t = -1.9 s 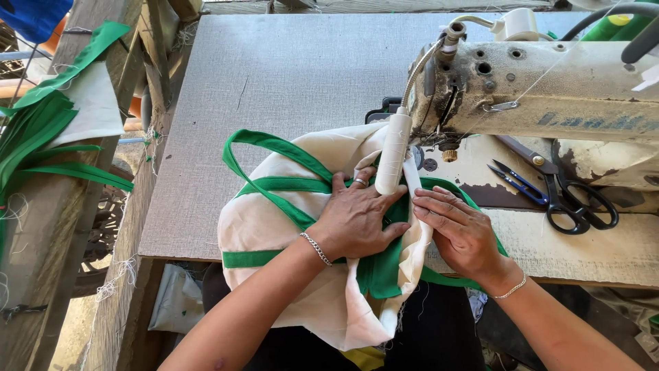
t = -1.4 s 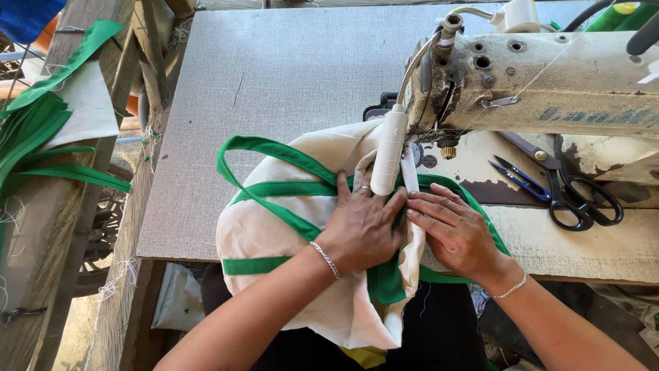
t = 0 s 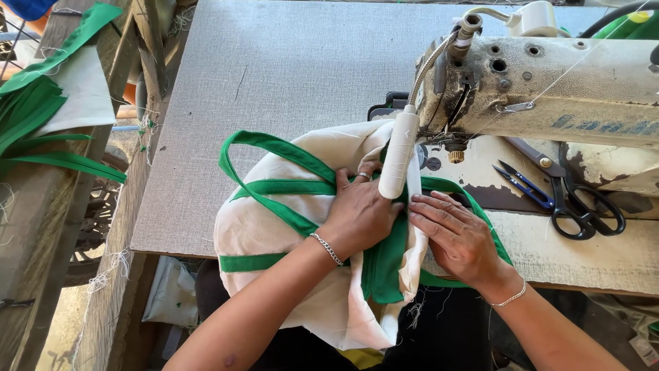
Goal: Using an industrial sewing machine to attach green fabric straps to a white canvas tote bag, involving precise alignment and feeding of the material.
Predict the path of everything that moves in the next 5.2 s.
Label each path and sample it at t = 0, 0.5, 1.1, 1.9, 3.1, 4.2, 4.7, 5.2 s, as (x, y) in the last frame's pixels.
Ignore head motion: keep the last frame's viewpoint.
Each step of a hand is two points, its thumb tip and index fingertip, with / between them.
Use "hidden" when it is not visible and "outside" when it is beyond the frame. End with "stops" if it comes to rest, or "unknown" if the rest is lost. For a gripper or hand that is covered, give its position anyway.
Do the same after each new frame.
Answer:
white canvas tote bag with green straps: (319, 229) (318, 229) (321, 222) (323, 213) (319, 226) (321, 227) (311, 230) (315, 225)
left hand: (402, 204)/(396, 190) (406, 214)/(398, 181) (400, 216)/(410, 178) (408, 224)/(407, 180) (387, 361)/(369, 344) (388, 358)/(392, 291) (373, 356)/(390, 290) (364, 347)/(385, 289)
right hand: (415, 230)/(402, 217) (415, 229)/(400, 222) (416, 224)/(400, 215) (457, 181)/(448, 176) (417, 312)/(405, 302) (449, 333)/(442, 324) unknown

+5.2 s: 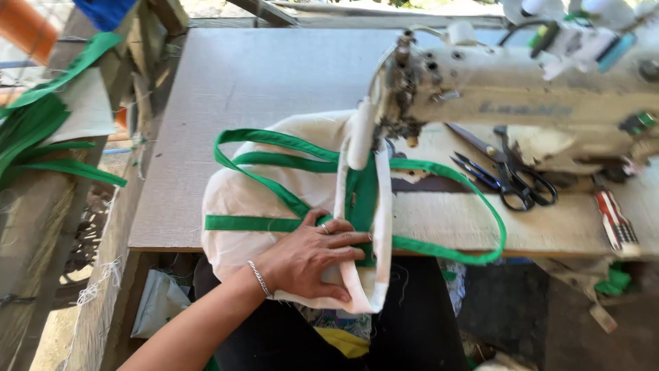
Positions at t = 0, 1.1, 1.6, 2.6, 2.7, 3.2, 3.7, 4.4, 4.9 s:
left hand: (348, 303)/(363, 255) (383, 304)/(356, 294) (372, 280)/(378, 278) (292, 290)/(313, 251) (339, 316)/(359, 274) (356, 282)/(373, 261) (362, 284)/(378, 271) (379, 314)/(370, 295) (375, 274)/(380, 265)
right hand: (593, 283)/(585, 277) (392, 231)/(375, 229) (376, 229)/(375, 231) (378, 295)/(360, 282) (380, 298)/(365, 288) (378, 296)/(368, 285) (381, 297)/(372, 283) (386, 295)/(375, 280) (379, 296)/(372, 283)

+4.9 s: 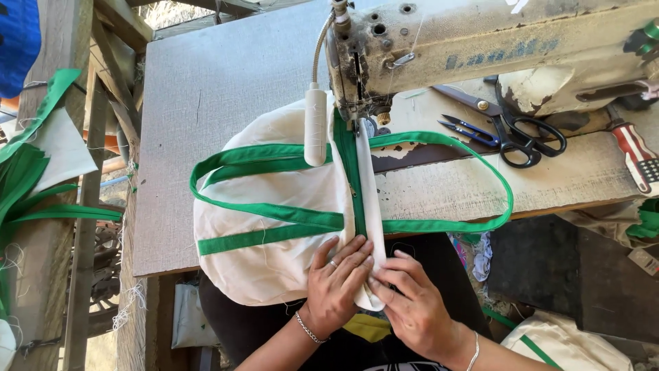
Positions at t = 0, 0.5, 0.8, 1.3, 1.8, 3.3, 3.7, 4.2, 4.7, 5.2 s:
white canvas tote bag with green straps: (288, 204) (286, 207) (278, 205) (281, 205) (280, 201) (288, 191) (283, 179) (277, 132) (277, 117) (276, 117)
left hand: (367, 271)/(374, 259) (370, 273)/(371, 265) (350, 282)/(361, 270) (360, 241)/(359, 222) (353, 256)/(366, 228) (359, 243)/(370, 217) (352, 226)/(366, 201) (341, 176)/(354, 160) (351, 205)/(355, 176) (355, 212)/(359, 181)
right hand: (376, 291)/(367, 279) (421, 262)/(414, 228) (373, 274)/(360, 255) (381, 279)/(363, 265) (384, 280)/(366, 267) (391, 265)/(373, 251) (383, 247)/(369, 233) (373, 197)/(360, 190) (365, 195)/(356, 191) (366, 208)/(362, 192)

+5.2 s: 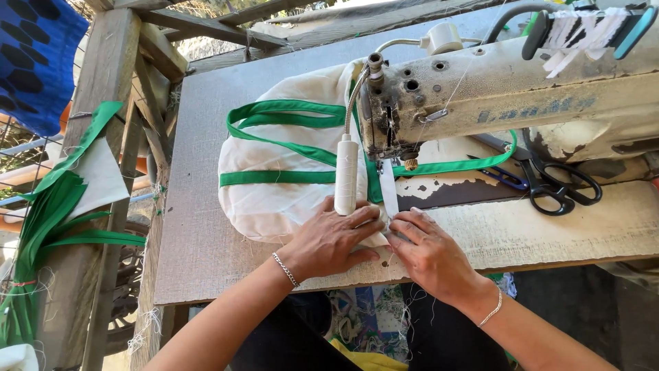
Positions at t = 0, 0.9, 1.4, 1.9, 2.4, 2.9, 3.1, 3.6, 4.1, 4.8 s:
white canvas tote bag with green straps: (303, 157) (299, 159) (297, 162) (292, 166) (295, 165) (294, 163) (295, 165) (294, 162) (295, 164) (298, 145)
left hand: (379, 255)/(383, 222) (379, 247)/(388, 227) (378, 244)/(381, 236) (367, 241)/(373, 242) (381, 248)/(368, 254) (377, 256)/(375, 239) (382, 261)/(382, 228) (385, 276)/(380, 245) (384, 279)/(381, 241) (384, 259)/(388, 217)

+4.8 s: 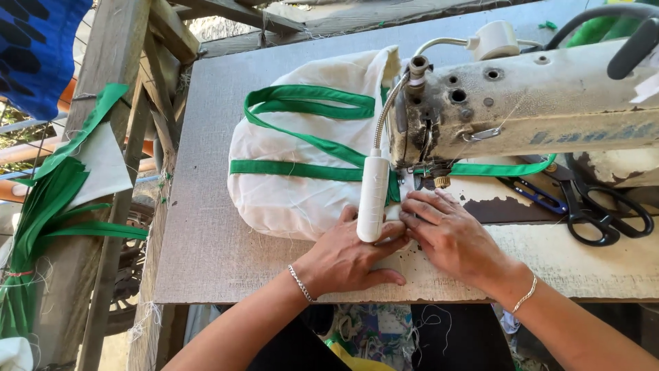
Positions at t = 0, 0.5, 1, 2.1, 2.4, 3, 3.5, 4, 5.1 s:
white canvas tote bag with green straps: (317, 146) (308, 143) (307, 138) (309, 128) (306, 122) (305, 145) (300, 149) (298, 148) (304, 144)
left hand: (405, 281)/(410, 233) (396, 246)/(395, 220) (392, 184)/(387, 185) (385, 187)/(382, 175) (381, 177)/(378, 166) (391, 216)/(378, 214) (393, 233)/(378, 218) (395, 234)/(374, 214) (405, 227)/(404, 202)
right hand: (408, 230)/(400, 218) (407, 221)/(407, 217) (395, 230)/(383, 226) (406, 221)/(397, 215) (403, 208)/(394, 204) (396, 216)/(396, 214) (406, 217)/(402, 219) (405, 213)/(402, 213) unknown

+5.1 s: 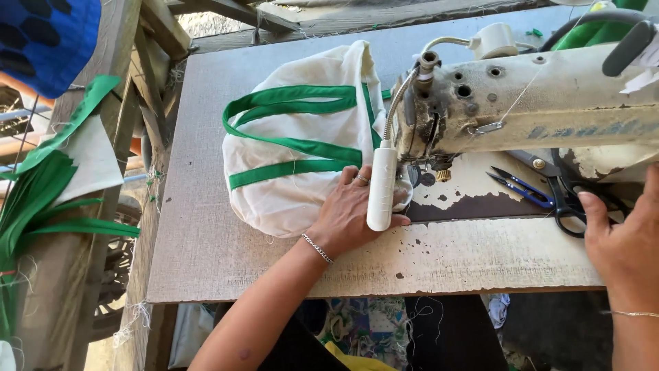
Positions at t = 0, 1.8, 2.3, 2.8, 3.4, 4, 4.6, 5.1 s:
white canvas tote bag with green straps: (309, 142) (307, 144) (301, 142) (209, 136) (236, 236) (206, 264) (186, 278) (201, 273)
left hand: (409, 224)/(406, 200) (401, 225)/(403, 196) (390, 213)/(392, 188) (300, 184)/(294, 181) (341, 287)/(328, 293) (271, 283)/(247, 264) (196, 247)/(185, 247) (227, 249)/(238, 246)

